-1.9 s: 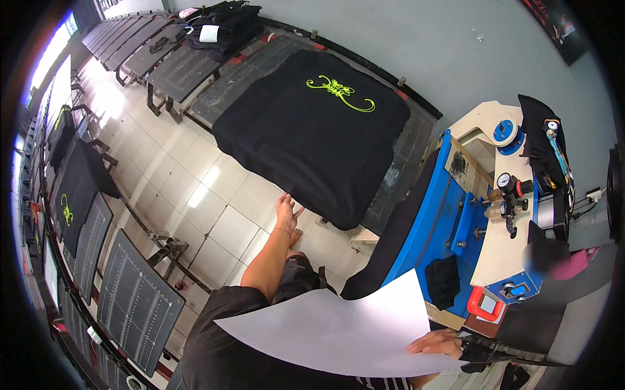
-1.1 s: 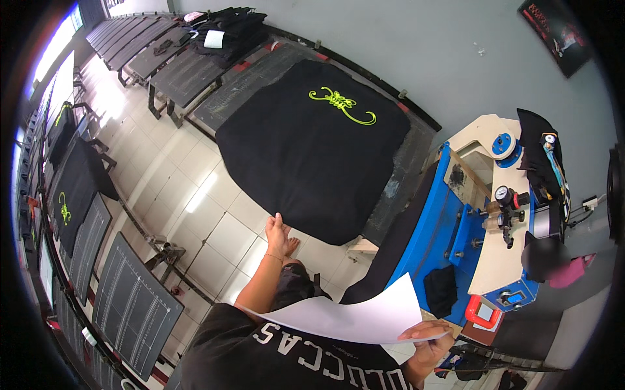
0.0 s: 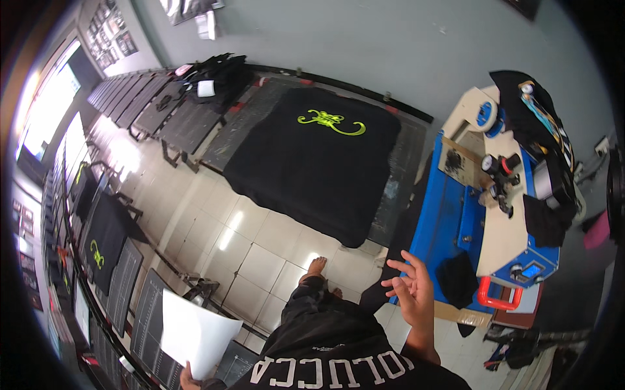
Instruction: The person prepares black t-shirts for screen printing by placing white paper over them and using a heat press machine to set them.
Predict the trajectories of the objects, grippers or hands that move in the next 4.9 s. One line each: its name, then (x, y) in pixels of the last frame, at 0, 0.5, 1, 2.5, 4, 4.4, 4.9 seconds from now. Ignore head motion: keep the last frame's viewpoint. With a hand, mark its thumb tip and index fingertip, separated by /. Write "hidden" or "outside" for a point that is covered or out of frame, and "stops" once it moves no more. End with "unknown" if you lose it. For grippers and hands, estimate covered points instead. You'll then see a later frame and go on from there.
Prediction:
blue and cream heat press head with red handle: (483, 207) (483, 207) (483, 207) (491, 221) (497, 214) (496, 210) (502, 211)
black shirt with neon green print: (402, 232) (402, 232) (402, 232) (402, 232) (402, 232) (402, 232) (362, 221)
left hand: (187, 350)/(194, 352) (201, 330)/(197, 332) (202, 320)/(192, 321) (342, 197)/(340, 183) unknown
right hand: (394, 278)/(403, 253) (383, 286)/(389, 257) (492, 292)/(491, 283) (490, 292)/(485, 292) (489, 301)/(485, 292) (494, 296)/(490, 290) (492, 278)/(496, 284)

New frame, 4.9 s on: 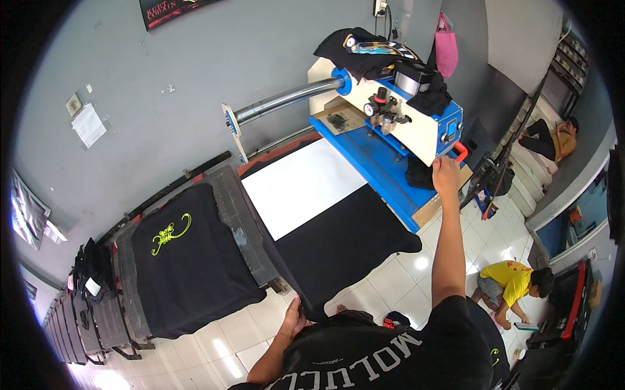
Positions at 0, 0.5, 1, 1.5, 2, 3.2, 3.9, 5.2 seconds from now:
black shirt with neon green print: (327, 234) (303, 245) (296, 237) (233, 281) (149, 247) (180, 274) (214, 267) (214, 267)
white paper sheet: (303, 187) (303, 187) (284, 187) (239, 236) hidden (164, 236) (181, 230) (181, 230)
left hand: (297, 295)/(305, 293) (265, 316)/(272, 310) (257, 306)/(264, 308) (155, 315)/(150, 305) (73, 232)/(80, 231) (164, 327)/(169, 326) (220, 346)/(224, 349) (414, 338)/(411, 341)
right hand: (435, 163)/(441, 163) (424, 170)/(432, 161) (393, 234)/(381, 244) (406, 198)/(392, 186) (167, 134)/(170, 134) (258, 281)/(260, 288) (348, 309)/(357, 303) (412, 343)/(416, 345)

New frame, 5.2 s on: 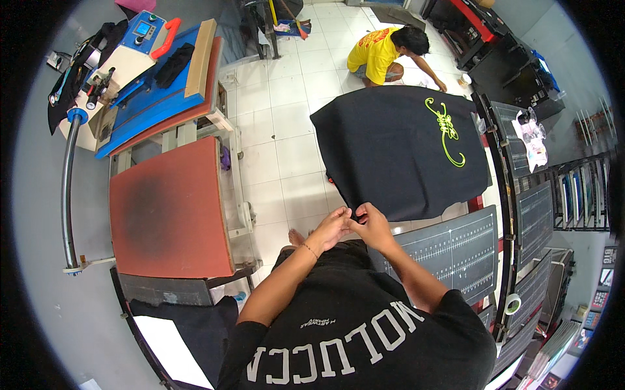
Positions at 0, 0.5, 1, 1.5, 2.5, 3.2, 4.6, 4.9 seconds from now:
black shirt with neon green print: (400, 151) (403, 153) (372, 163) (97, 263) (126, 323) (132, 364) (169, 304) (188, 304)
left hand: (350, 211)/(350, 215) (331, 210)/(327, 202) (314, 162)/(315, 151) (114, 369)/(93, 349) outside outside (257, 354)/(246, 356) (292, 342)/(282, 345)
right hand: (352, 219)/(359, 213) (386, 195)/(387, 193) (387, 251)/(389, 249) unknown

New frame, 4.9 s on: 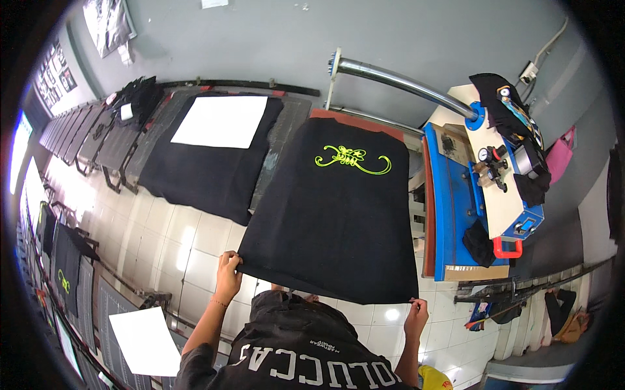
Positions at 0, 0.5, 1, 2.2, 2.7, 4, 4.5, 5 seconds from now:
white paper sheet: (145, 341) (143, 341) (164, 244) (375, 180) (365, 177) (438, 189) (438, 189) hidden
black shirt with neon green print: (334, 210) (407, 199) stops
left hand: (239, 271)/(240, 262) (172, 317)/(151, 310) (192, 246)/(179, 225) (321, 193)/(325, 199) (299, 196)/(326, 194) (481, 262)/(491, 232) (454, 257)/(464, 240) (266, 171)/(260, 169)
right hand: (416, 303)/(415, 302) (385, 298)/(388, 294) (399, 271)/(401, 266) (489, 248)/(501, 243) (484, 247)/(501, 248) (515, 253)/(527, 240) (514, 255)/(529, 247) (419, 223)/(416, 218)

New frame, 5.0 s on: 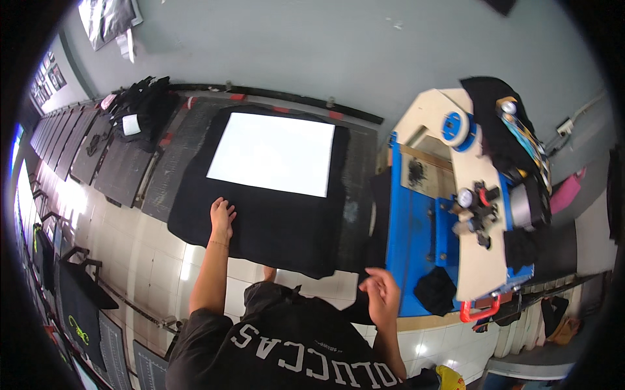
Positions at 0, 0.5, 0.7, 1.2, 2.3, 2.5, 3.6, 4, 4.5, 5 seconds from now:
white paper sheet: (274, 153) (275, 149) (284, 153) (325, 145) (384, 239) (397, 217) outside outside stops
left hand: (226, 201)/(222, 197) (220, 169)/(218, 163) (230, 172)/(219, 160) (230, 176)/(217, 164) (345, 167)/(346, 154) (290, 177)/(318, 189) outside (173, 333)/(158, 330) (270, 228)/(251, 215) (240, 212)/(222, 201)
right hand: (370, 280)/(368, 272) (237, 171)/(243, 164) (258, 154)/(264, 160) (345, 123)/(344, 130) (458, 244)/(463, 243) (462, 259)/(468, 248) (334, 320)/(331, 298) (402, 307)/(400, 294) (505, 317)/(502, 311) (499, 316)/(489, 309)

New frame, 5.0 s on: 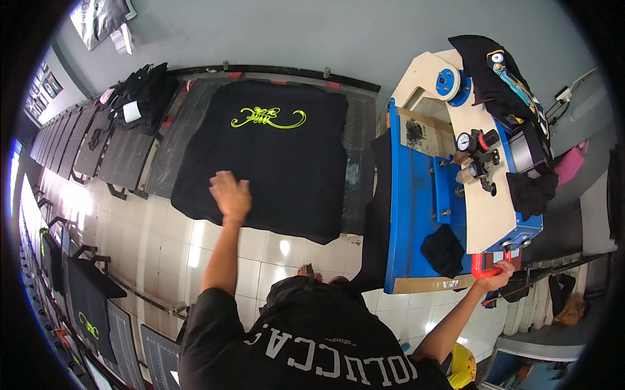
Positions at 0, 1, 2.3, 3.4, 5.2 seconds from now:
blue and cream heat press head with red handle: (459, 190) (459, 184) (459, 216) (458, 199) (464, 221)
left hand: (244, 182)/(226, 172) (247, 178)/(232, 170) (339, 111)/(328, 102) (331, 141)/(321, 127) (289, 89)/(284, 75)
right hand: (510, 271)/(499, 265) (508, 268)/(498, 265) (499, 298)/(498, 287) (504, 291)/(497, 284) (501, 286)/(497, 285)

